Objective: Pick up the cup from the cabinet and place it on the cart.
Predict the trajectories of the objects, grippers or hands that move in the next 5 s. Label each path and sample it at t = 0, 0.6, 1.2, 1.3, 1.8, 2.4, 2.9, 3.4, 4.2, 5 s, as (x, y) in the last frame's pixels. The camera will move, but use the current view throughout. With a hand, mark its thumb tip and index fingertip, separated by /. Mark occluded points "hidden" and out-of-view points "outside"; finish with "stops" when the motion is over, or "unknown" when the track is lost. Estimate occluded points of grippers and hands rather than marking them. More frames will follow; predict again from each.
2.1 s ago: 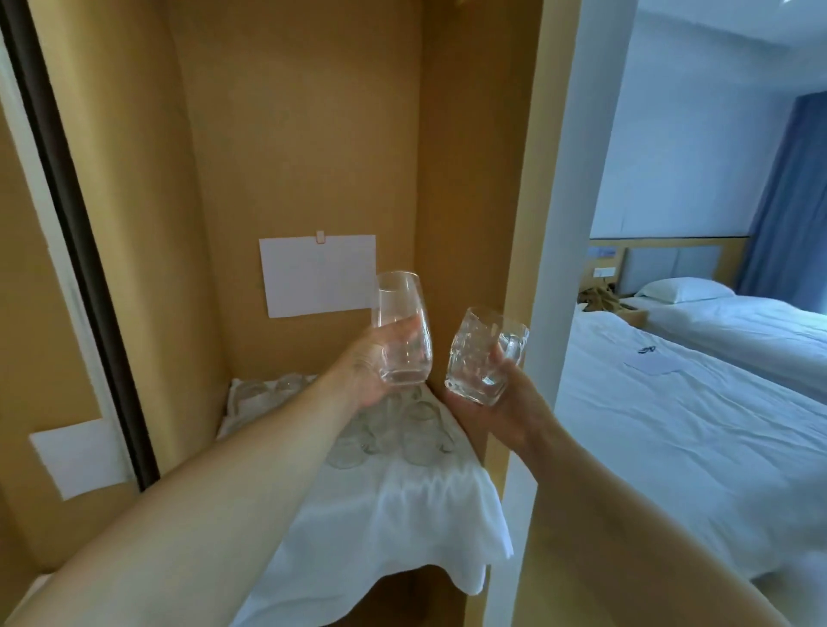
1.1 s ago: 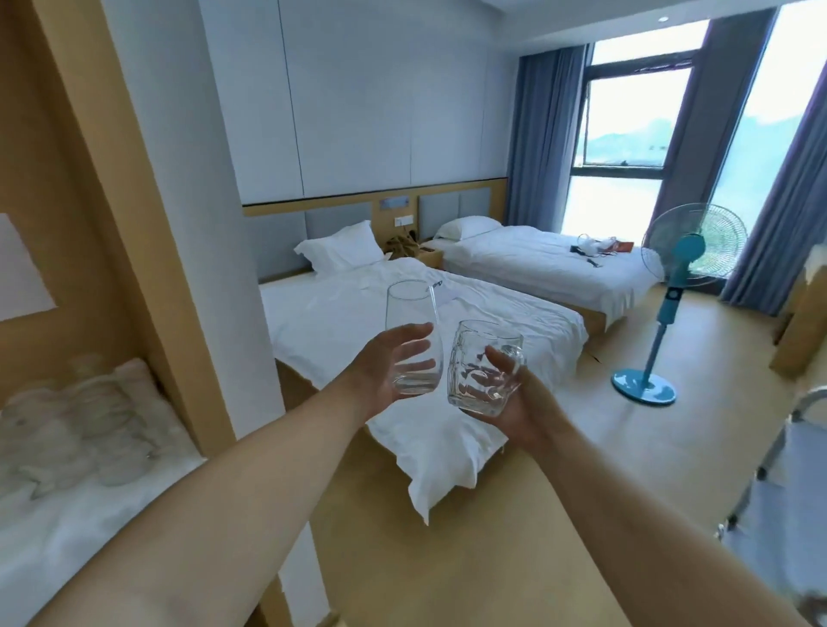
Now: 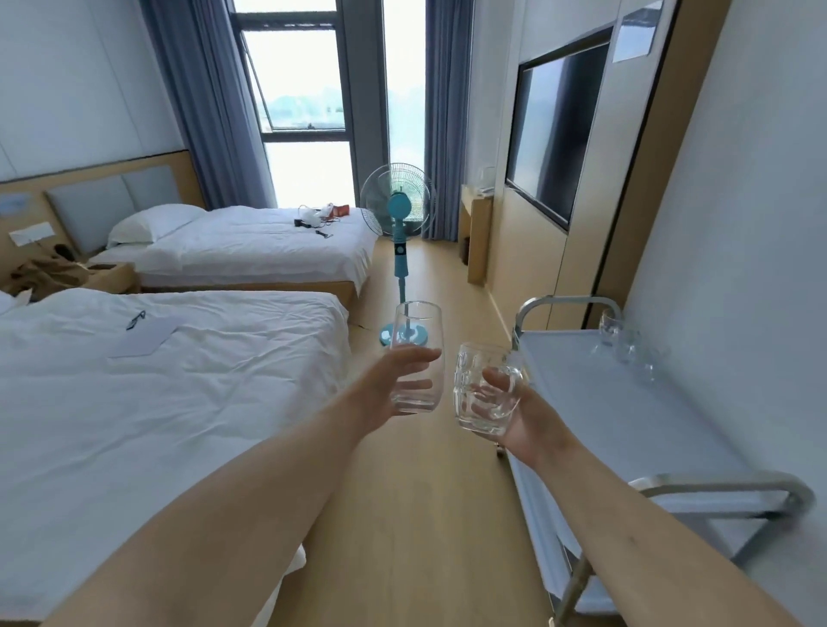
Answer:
tall clear glass tumbler: (416, 357) (458, 336) (486, 302) (492, 299) (524, 290) (555, 305) (596, 339) (610, 355) stops
dimpled glass mug with handle: (487, 389) (509, 355) (525, 314) (530, 313) (549, 300) (571, 320) (605, 343) (631, 365) (629, 374) (623, 376)
left hand: (442, 357)/(429, 349) (477, 334)/(465, 332) (502, 298)/(496, 305) (508, 295)/(502, 304) (535, 284)/(534, 298) (566, 284)/(565, 312) (611, 329)/(598, 344) (621, 355)/(612, 350) (612, 362)/(610, 351) (613, 357)/(612, 345)
right hand: (476, 378)/(465, 369) (502, 346)/(494, 345) (523, 304)/(518, 310) (527, 305)/(523, 310) (546, 293)/(552, 302) (575, 314)/(578, 328) (611, 344)/(610, 352) (613, 364)/(648, 382) (608, 381)/(646, 390) (601, 377)/(646, 393)

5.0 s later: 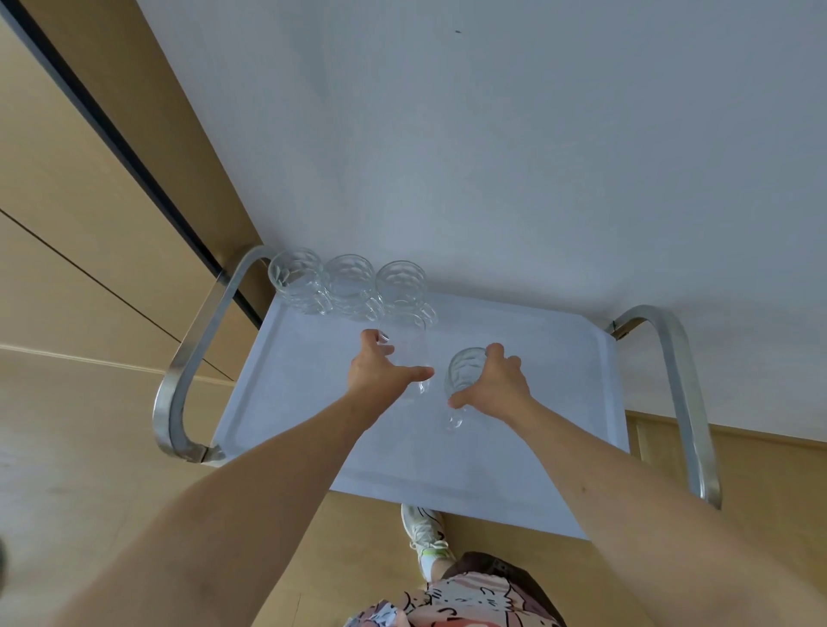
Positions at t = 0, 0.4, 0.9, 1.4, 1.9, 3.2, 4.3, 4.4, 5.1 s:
tall clear glass tumbler: (407, 356) (404, 332) (406, 323) (406, 320) (407, 312) (344, 422) outside (333, 604) (364, 506)
dimpled glass mug with handle: (470, 379) (476, 325) (458, 305) (452, 303) (455, 305) stops
left hand: (431, 369)/(389, 342) (425, 355)/(385, 326) (428, 349)/(389, 318) (426, 346)/(387, 315) (425, 341)/(389, 308) (377, 442)/(336, 387) (363, 624)/(322, 573) (362, 597)/(325, 554) (385, 496)/(354, 472)
right hand: (446, 405)/(485, 354) (477, 354)/(477, 294) (473, 326)/(450, 275) (466, 323)/(442, 271) (471, 324)/(448, 266) (412, 459)/(443, 384) (392, 613)/(409, 546) (393, 587)/(407, 529) (408, 488)/(419, 456)

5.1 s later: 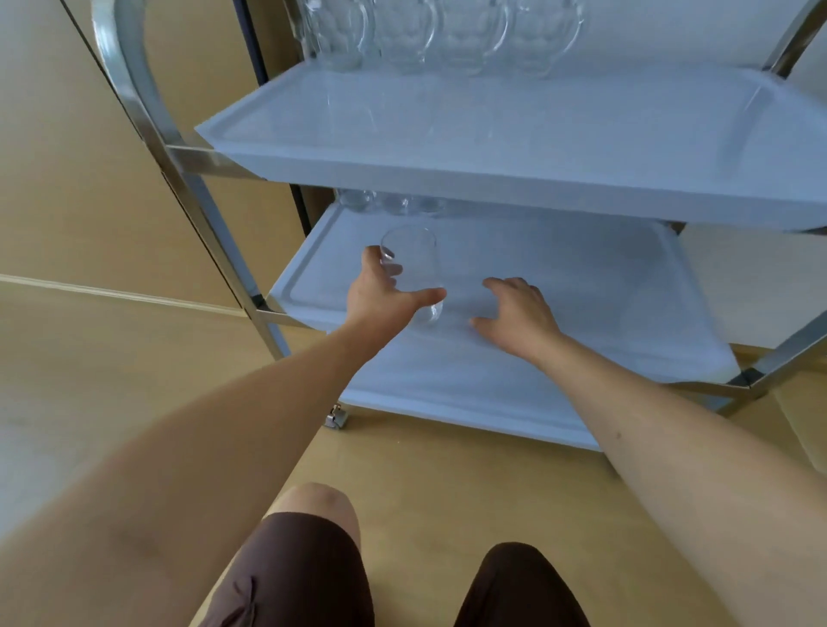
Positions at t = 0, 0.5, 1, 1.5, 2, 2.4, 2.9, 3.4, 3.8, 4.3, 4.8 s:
tall clear glass tumbler: (413, 274) (426, 260) (447, 248) (453, 235) (464, 208) (468, 191) (469, 181) (469, 180) (470, 181) hidden hidden
left hand: (443, 289)/(395, 261) (451, 275)/(408, 245) (471, 268)/(425, 230) (424, 280)/(416, 257) (425, 273)/(416, 267) (429, 269)/(416, 263) (431, 267)/(416, 261) (432, 269)/(417, 263) (432, 269)/(416, 264) (430, 278)/(419, 264) (420, 276)/(406, 258)
right hand: (473, 319)/(487, 282) (456, 314)/(473, 279) (429, 295)/(461, 250) (435, 273)/(470, 235) (445, 240)/(482, 211) (449, 218)/(488, 193) (451, 203)/(491, 180) (450, 208)/(494, 183) (457, 240)/(473, 220) (467, 277)/(478, 282) (473, 292)/(492, 279)

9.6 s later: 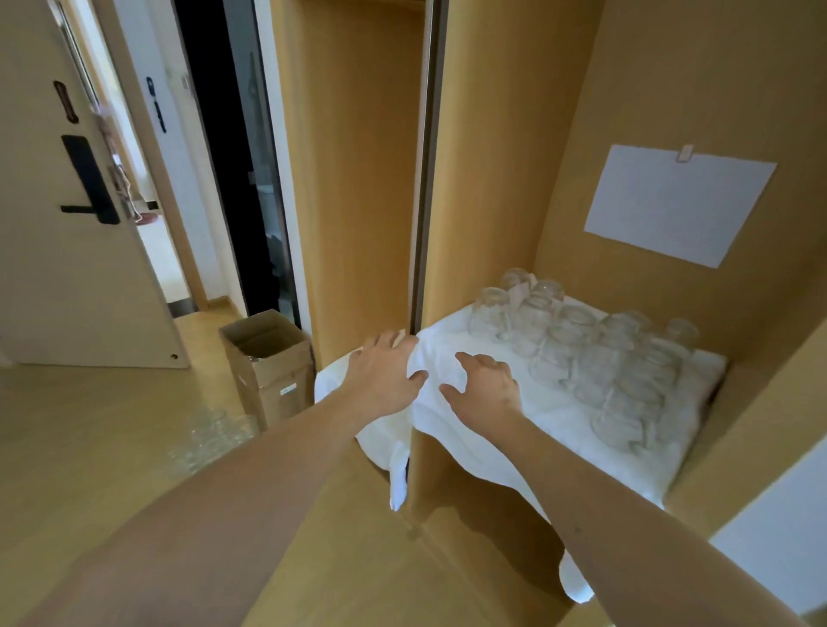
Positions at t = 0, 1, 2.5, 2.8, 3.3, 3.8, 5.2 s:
dimpled glass mug with handle: (628, 330) (628, 330) (628, 330) (631, 324) (632, 326) (630, 278) (582, 181)
tall clear glass tumbler: (680, 339) (680, 339) (680, 339) (680, 336) (684, 339) (706, 314) (663, 234)
left hand: (424, 368)/(413, 335) (482, 316)/(492, 298) (621, 319)/(648, 308) (614, 331)/(653, 327) (622, 339)/(649, 336) (611, 295)/(640, 277) (584, 185)/(589, 189)
right hand: (444, 380)/(459, 350) (502, 339)/(533, 328) (651, 332)/(676, 318) (651, 339)/(675, 320) (654, 343)/(680, 322) (663, 312)/(715, 301) (644, 210)/(668, 245)

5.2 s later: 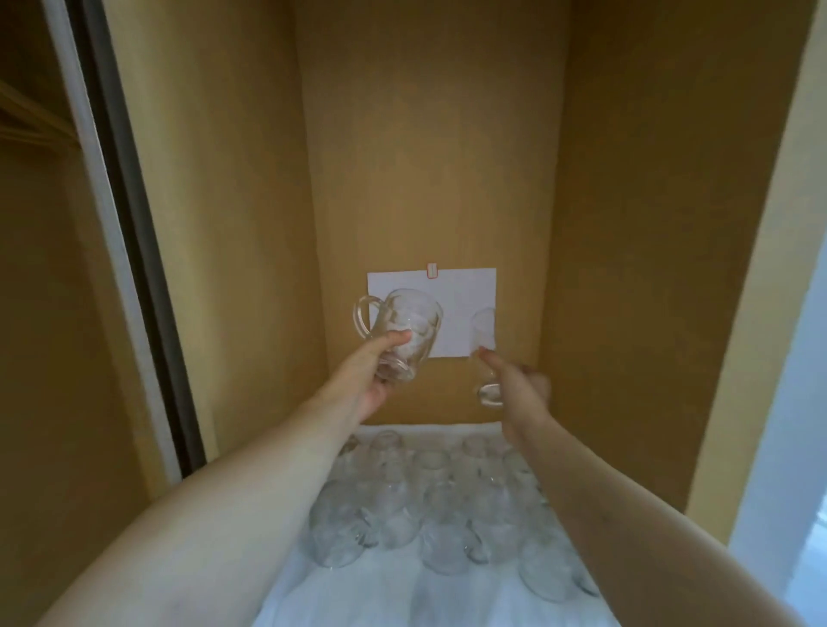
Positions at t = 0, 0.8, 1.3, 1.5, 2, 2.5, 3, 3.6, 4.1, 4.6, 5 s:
dimpled glass mug with handle: (406, 334) (554, 484) outside outside hidden hidden hidden hidden hidden hidden hidden
tall clear glass tumbler: (492, 358) (739, 572) outside hidden hidden hidden hidden hidden hidden hidden hidden
left hand: (415, 339)/(408, 336) (586, 510)/(582, 472) outside outside unknown
right hand: (479, 346)/(497, 365) (677, 559)/(752, 561) outside unknown

